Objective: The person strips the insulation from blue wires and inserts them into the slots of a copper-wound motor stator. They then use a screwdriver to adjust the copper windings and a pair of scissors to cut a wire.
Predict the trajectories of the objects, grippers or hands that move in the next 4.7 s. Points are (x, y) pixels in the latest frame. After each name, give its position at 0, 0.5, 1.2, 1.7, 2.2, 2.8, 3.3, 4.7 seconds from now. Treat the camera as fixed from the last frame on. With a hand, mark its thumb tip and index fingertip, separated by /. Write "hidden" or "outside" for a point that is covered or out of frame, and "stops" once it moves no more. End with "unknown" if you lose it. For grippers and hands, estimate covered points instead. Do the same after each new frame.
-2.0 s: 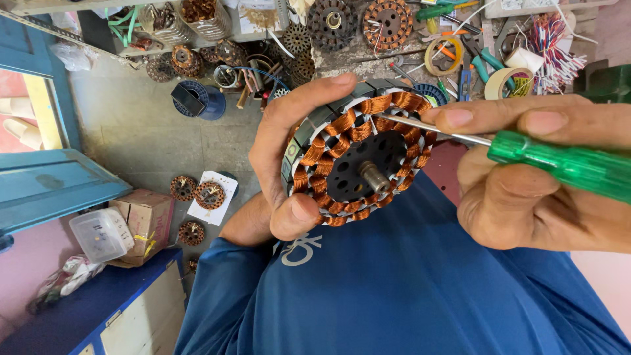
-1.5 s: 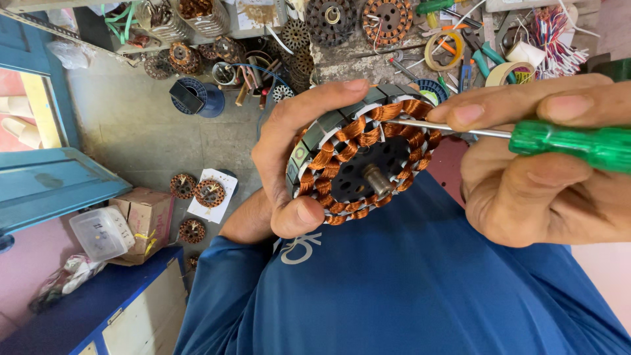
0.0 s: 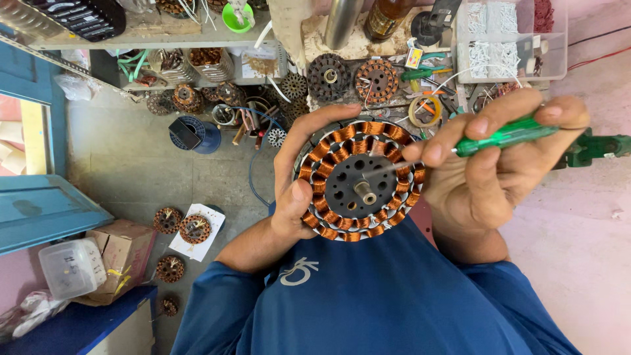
copper-wound motor stator: (361, 180) (365, 182) (365, 179) (348, 170) (350, 189) (350, 194) (357, 199) (365, 190)
green-handled screwdriver: (473, 146) (470, 148) (499, 151) (492, 128) (487, 109) (433, 231) (464, 147) (504, 197)
left hand: (300, 187)/(343, 116) (345, 221)/(358, 131) (314, 190)/(350, 114) (278, 131)/(318, 121) (300, 230)/(338, 137) (321, 257)/(335, 154) (304, 241)/(342, 151) (303, 202)/(355, 132)
right hand: (489, 149)/(547, 113) (396, 167)/(412, 147) (414, 162)/(444, 153) (359, 128)/(366, 124) (429, 116)/(454, 88) (388, 190)/(398, 186) (385, 210)/(388, 201) (493, 198)/(480, 174)

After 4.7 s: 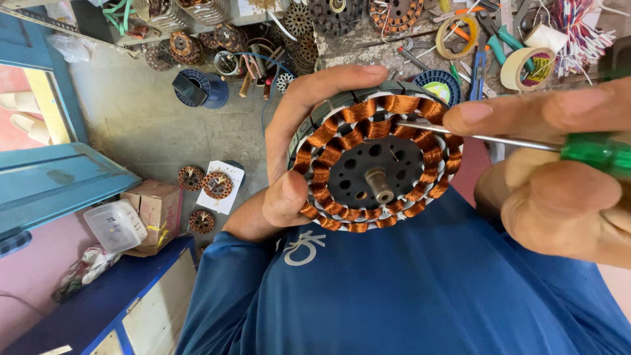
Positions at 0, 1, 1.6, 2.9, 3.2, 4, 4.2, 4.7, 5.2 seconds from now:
copper-wound motor stator: (375, 160) (384, 160) (395, 155) (392, 157) (390, 156) (382, 145) (380, 143) (375, 136) (387, 138)
green-handled screwdriver: (567, 150) (541, 96) (538, 65) (590, 75) (619, 58) (559, 84) (551, 110) (522, 136) (526, 129)
left hand: (287, 189)/(360, 78) (305, 157)/(381, 78) (342, 152)/(398, 82) (330, 152)/(386, 78) (318, 141)/(385, 74) (340, 184)/(355, 72) (354, 195)/(354, 79) (360, 191)/(355, 82) (369, 187)/(369, 79)
right hand: (550, 151)/(534, 119) (555, 103)/(508, 78) (545, 89)/(496, 81) (595, 100)/(524, 72) outside/(581, 38) (612, 90)/(621, 50) (605, 142)/(548, 97) (545, 148)/(519, 103) (533, 136)/(555, 75)

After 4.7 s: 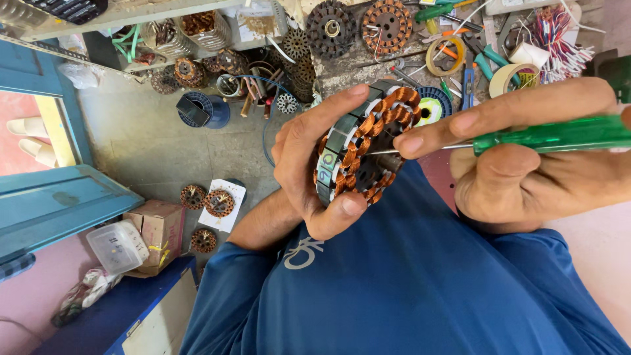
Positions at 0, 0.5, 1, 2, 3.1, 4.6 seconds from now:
copper-wound motor stator: (367, 146) (377, 148) (377, 143) (377, 145) (359, 159) (365, 157)
green-handled screwdriver: (498, 143) (500, 136) (523, 214) (494, 176) (581, 151) (483, 151)
left hand: (354, 197)/(347, 98) (362, 193)/(360, 95) (369, 175)/(369, 85) (355, 171)/(365, 76) (288, 177)/(348, 88) (334, 207)/(344, 107)
right hand: (518, 153)/(494, 113) (506, 142)/(520, 88) (442, 214)/(428, 152) (470, 163)/(471, 146) (553, 139)/(532, 129) (398, 149)/(408, 137)

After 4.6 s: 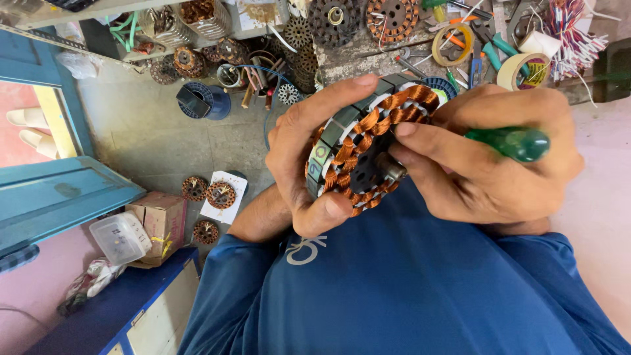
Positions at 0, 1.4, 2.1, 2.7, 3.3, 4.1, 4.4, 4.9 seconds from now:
copper-wound motor stator: (371, 146) (358, 153) (385, 165) (394, 172) (413, 172) (440, 182) (476, 197) (528, 191)
green-handled screwdriver: (498, 140) (498, 147) (534, 139) (559, 161) (543, 155) (593, 102) outside outside
left hand: (337, 199)/(348, 92) (283, 188)/(340, 89) (370, 243)/(390, 132) (369, 255)/(402, 153) (376, 249)/(412, 182) (423, 189)/(482, 244) (482, 239)/(520, 264) (523, 212)/(521, 195)
right hand: (405, 137)/(417, 124) (407, 150)/(409, 142) (430, 171)/(452, 153) (439, 185)/(453, 176) (430, 197)/(453, 181) (570, 230)/(488, 117) (628, 231)/(531, 137) outside/(553, 134)

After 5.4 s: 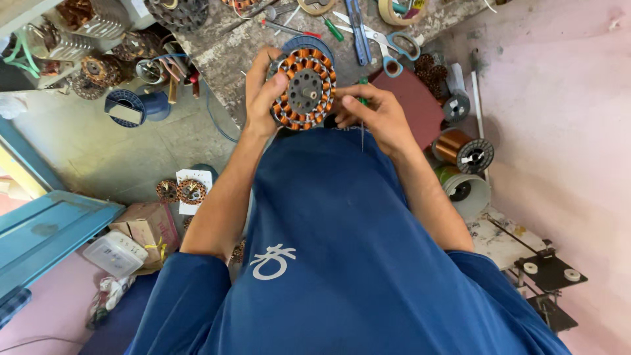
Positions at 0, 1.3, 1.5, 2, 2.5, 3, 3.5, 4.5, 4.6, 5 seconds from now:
copper-wound motor stator: (303, 89) (318, 40) (328, 37) (337, 41) (331, 39) (325, 47) (343, 24) outside stops
green-handled screwdriver: (363, 106) (403, 57) (427, 26) outside outside stops
blue-handled scissors: (383, 44) (383, 44) (383, 44) (383, 44) (383, 44) (383, 44) (383, 44) (375, 14) (372, 11) (372, 35)
thin white wire sleeve: (489, 6) (489, 6) (489, 6) (489, 6) (489, 6) outside outside outside outside outside
left hand: (281, 80)/(285, 66) (314, 54)/(288, 30) (325, 60)/(291, 32) (329, 65)/(303, 45) (321, 54)/(307, 39) (322, 66)/(300, 44) (333, 49)/(299, 21) (362, 2)/outside outside outside
right hand: (348, 99)/(338, 94) (396, 51)/(394, 38) (426, 27)/(429, 5) (378, 15)/outside (379, 12)/outside (475, 4)/outside outside (390, 34)/(393, 12) (383, 35)/(388, 12) (375, 54)/(385, 38)

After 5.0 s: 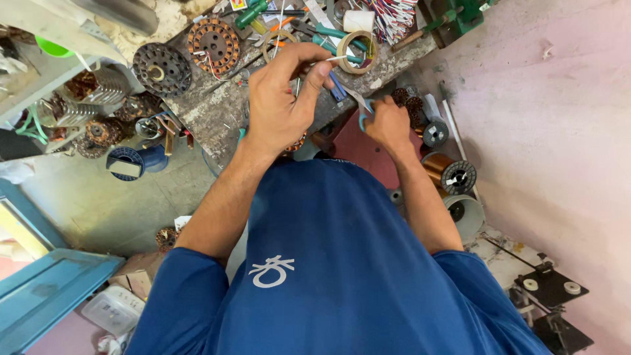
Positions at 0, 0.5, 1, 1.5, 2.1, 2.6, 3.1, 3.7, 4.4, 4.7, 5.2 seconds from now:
copper-wound motor stator: (294, 141) (294, 141) (294, 141) (294, 141) (294, 141) (294, 141) (294, 141) (294, 141) (294, 141) (332, 75) (336, 88)
blue-handled scissors: (361, 106) (368, 123) (318, 107) (313, 106) (318, 93) (336, 80) (348, 62) (350, 64) (358, 48) stops
thin white wire sleeve: (333, 59) (311, 30) (313, 53) (309, 47) (315, 45) (325, 25) (309, 49) (328, 86) (333, 85) (332, 85) (339, 98)
left hand: (326, 64)/(325, 57) (306, 33)/(302, 27) (304, 55)/(300, 46) (305, 56)/(301, 27) (314, 50)/(312, 40) (319, 29)/(318, 19) (307, 56)/(304, 45) (325, 89)/(324, 82) (329, 89)/(328, 83) (318, 87)/(315, 81) (329, 106)/(326, 91)
right hand: (365, 122)/(373, 107) (342, 159)/(355, 138) (296, 146)/(310, 121) (292, 132)/(315, 112) (303, 123)/(329, 121) (325, 105)/(347, 101) (357, 86)/(362, 77) (362, 86)/(357, 78) (338, 90)/(339, 81) (341, 86)/(343, 84) (343, 98)/(345, 93)

